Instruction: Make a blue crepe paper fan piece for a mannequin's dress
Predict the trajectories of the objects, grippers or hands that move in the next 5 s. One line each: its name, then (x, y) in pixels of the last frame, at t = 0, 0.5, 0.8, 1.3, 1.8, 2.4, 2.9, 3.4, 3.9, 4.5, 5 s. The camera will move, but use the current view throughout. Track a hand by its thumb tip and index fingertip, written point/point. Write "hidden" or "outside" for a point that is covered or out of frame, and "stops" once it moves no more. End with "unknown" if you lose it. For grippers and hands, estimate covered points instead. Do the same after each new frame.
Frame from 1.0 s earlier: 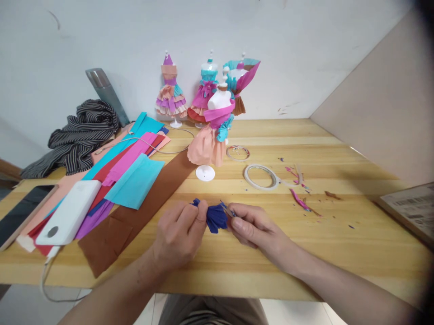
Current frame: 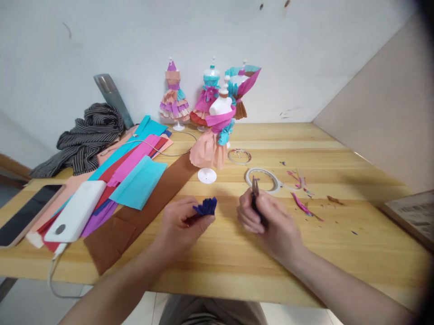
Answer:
dark blue pleated crepe paper: (206, 208) (208, 223) (214, 231) (216, 233) (215, 225) (214, 220) (214, 220) (224, 241) (219, 219) (222, 214) (222, 213)
small blue thread snips: (256, 196) (236, 206) (230, 208) (229, 216) (235, 211) (236, 215) (243, 199) (237, 215) (240, 205) (241, 212) (238, 204)
left hand: (213, 214)/(213, 216) (212, 226)/(215, 229) (218, 236)/(218, 238) (220, 238)/(221, 241) (225, 234)/(222, 238) (226, 231)/(219, 237) (226, 232)/(220, 237) (234, 250)/(229, 253) (232, 234)/(222, 225) (214, 217)/(219, 211) (214, 216)/(220, 203)
right hand: (250, 196)/(245, 212) (239, 215)/(225, 220) (235, 217)/(223, 224) (236, 224)/(226, 237) (234, 219)/(235, 229) (233, 222)/(241, 234) (244, 209)/(238, 219) (230, 242)/(213, 221) (221, 226)/(225, 213) (222, 230)/(217, 195) (229, 213)/(225, 209)

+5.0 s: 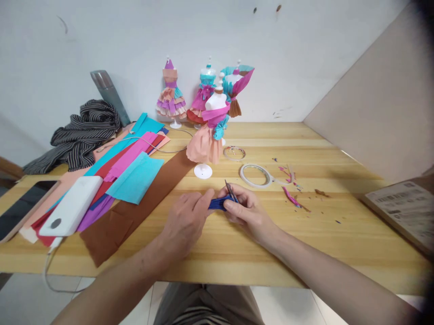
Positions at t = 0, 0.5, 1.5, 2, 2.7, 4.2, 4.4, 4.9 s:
dark blue pleated crepe paper: (217, 203) (213, 199) (214, 198) (212, 195) (211, 197) (213, 203) (212, 200) (209, 205)
small blue thread snips: (232, 194) (237, 187) (244, 188) (235, 204) (239, 202) (235, 201) (237, 195) (225, 198)
left hand: (210, 207)/(215, 195) (217, 211)/(210, 192) (208, 195)/(203, 197) (207, 193)/(200, 196) (207, 193)/(203, 198) (210, 195)/(204, 203) (200, 188)/(200, 193) (205, 198)/(209, 195)
right hand: (224, 202)/(220, 199) (227, 194)/(227, 195) (230, 191)/(224, 183) (221, 204)/(225, 188) (222, 203)/(221, 192) (220, 203)/(221, 194) (223, 198)/(225, 190) (215, 202)/(216, 196)

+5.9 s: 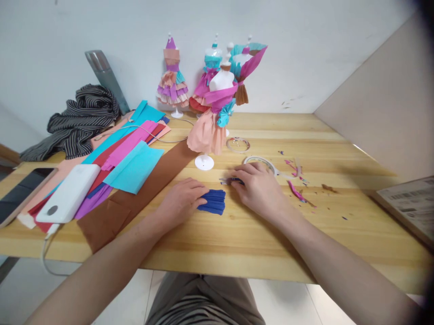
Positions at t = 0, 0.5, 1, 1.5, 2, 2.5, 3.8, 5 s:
dark blue pleated crepe paper: (212, 201) (209, 201) (209, 200) (207, 200) (209, 199) (212, 197) (210, 201) (200, 135)
small blue thread snips: (234, 181) (244, 180) (244, 180) (244, 180) (244, 180) (244, 180) (244, 180) (233, 169)
left hand: (205, 198)/(209, 195) (197, 200)/(197, 199) (198, 203)/(198, 205) (197, 193)/(200, 194) (204, 202)/(204, 201) (203, 200)/(204, 199) (205, 204)/(200, 204) (182, 147)/(187, 147)
right hand: (233, 182)/(227, 179) (212, 213)/(203, 187) (215, 202)/(205, 197) (215, 199)/(206, 198) (214, 198)/(206, 201) (214, 207)/(208, 190) (214, 200)/(210, 203) (233, 171)/(229, 169)

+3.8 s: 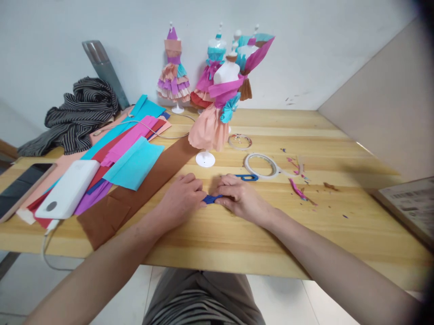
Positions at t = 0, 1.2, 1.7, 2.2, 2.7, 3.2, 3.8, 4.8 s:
dark blue pleated crepe paper: (211, 199) (204, 131) (313, 88) (308, 131) (251, 94) (237, 68) (236, 79) (251, 103)
small blue thread snips: (245, 178) (235, 166) (347, 59) (310, 85) (284, 99) (295, 92) (301, 99) (305, 81)
left hand: (205, 201)/(201, 201) (185, 143)/(190, 144) (273, 92)/(271, 107) (272, 128)/(277, 142) (227, 105)/(240, 100) (212, 88)/(225, 79) (215, 93)/(222, 86) (223, 108)/(235, 102)
right hand: (215, 198)/(211, 200) (236, 168)/(231, 166) (346, 34)/(293, 74) (309, 67)/(286, 109) (257, 86)/(267, 114) (286, 79)/(259, 86) (265, 98)/(259, 111) (333, 50)/(273, 79)

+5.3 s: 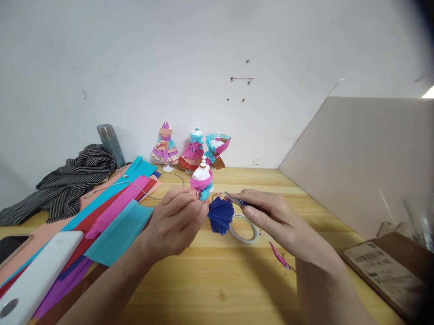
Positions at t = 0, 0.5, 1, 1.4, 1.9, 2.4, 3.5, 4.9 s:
small blue thread snips: (239, 202) (243, 208) (243, 211) (244, 210) (241, 209) (240, 210) (243, 196) (249, 195)
right hand: (238, 207)/(226, 211) (236, 210)/(233, 221) (239, 213)/(245, 227) (241, 212)/(248, 227) (234, 213)/(236, 222) (232, 213)/(241, 225) (239, 201)/(243, 213) (252, 202)/(239, 205)

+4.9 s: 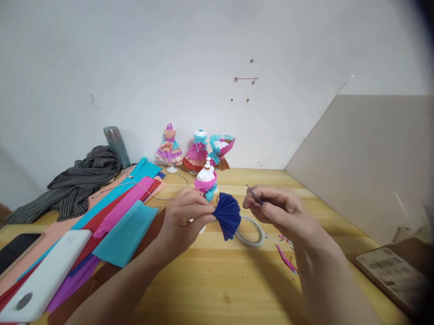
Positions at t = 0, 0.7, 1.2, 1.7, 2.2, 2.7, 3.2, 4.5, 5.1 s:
dark blue pleated crepe paper: (227, 215) (217, 219) (212, 229) (215, 215) (219, 203) (211, 203) (212, 200) (213, 219) (205, 264)
small blue thread snips: (255, 197) (230, 227) (225, 231) (245, 218) (260, 218) (243, 226) (245, 213) (233, 209) (226, 254)
left hand: (215, 211)/(215, 213) (210, 212)/(207, 221) (206, 217)/(206, 228) (212, 221)/(216, 201) (223, 216)/(226, 217) (217, 214)/(216, 234) (214, 210)/(211, 235) (221, 220)/(211, 234) (214, 263)/(205, 272)
right hand: (258, 204)/(245, 206) (220, 226)/(210, 215) (227, 229)/(218, 230) (230, 219)/(231, 227) (229, 214)/(230, 223) (224, 217)/(220, 226) (221, 209)/(223, 220) (212, 216)/(229, 225) (210, 270)/(214, 277)

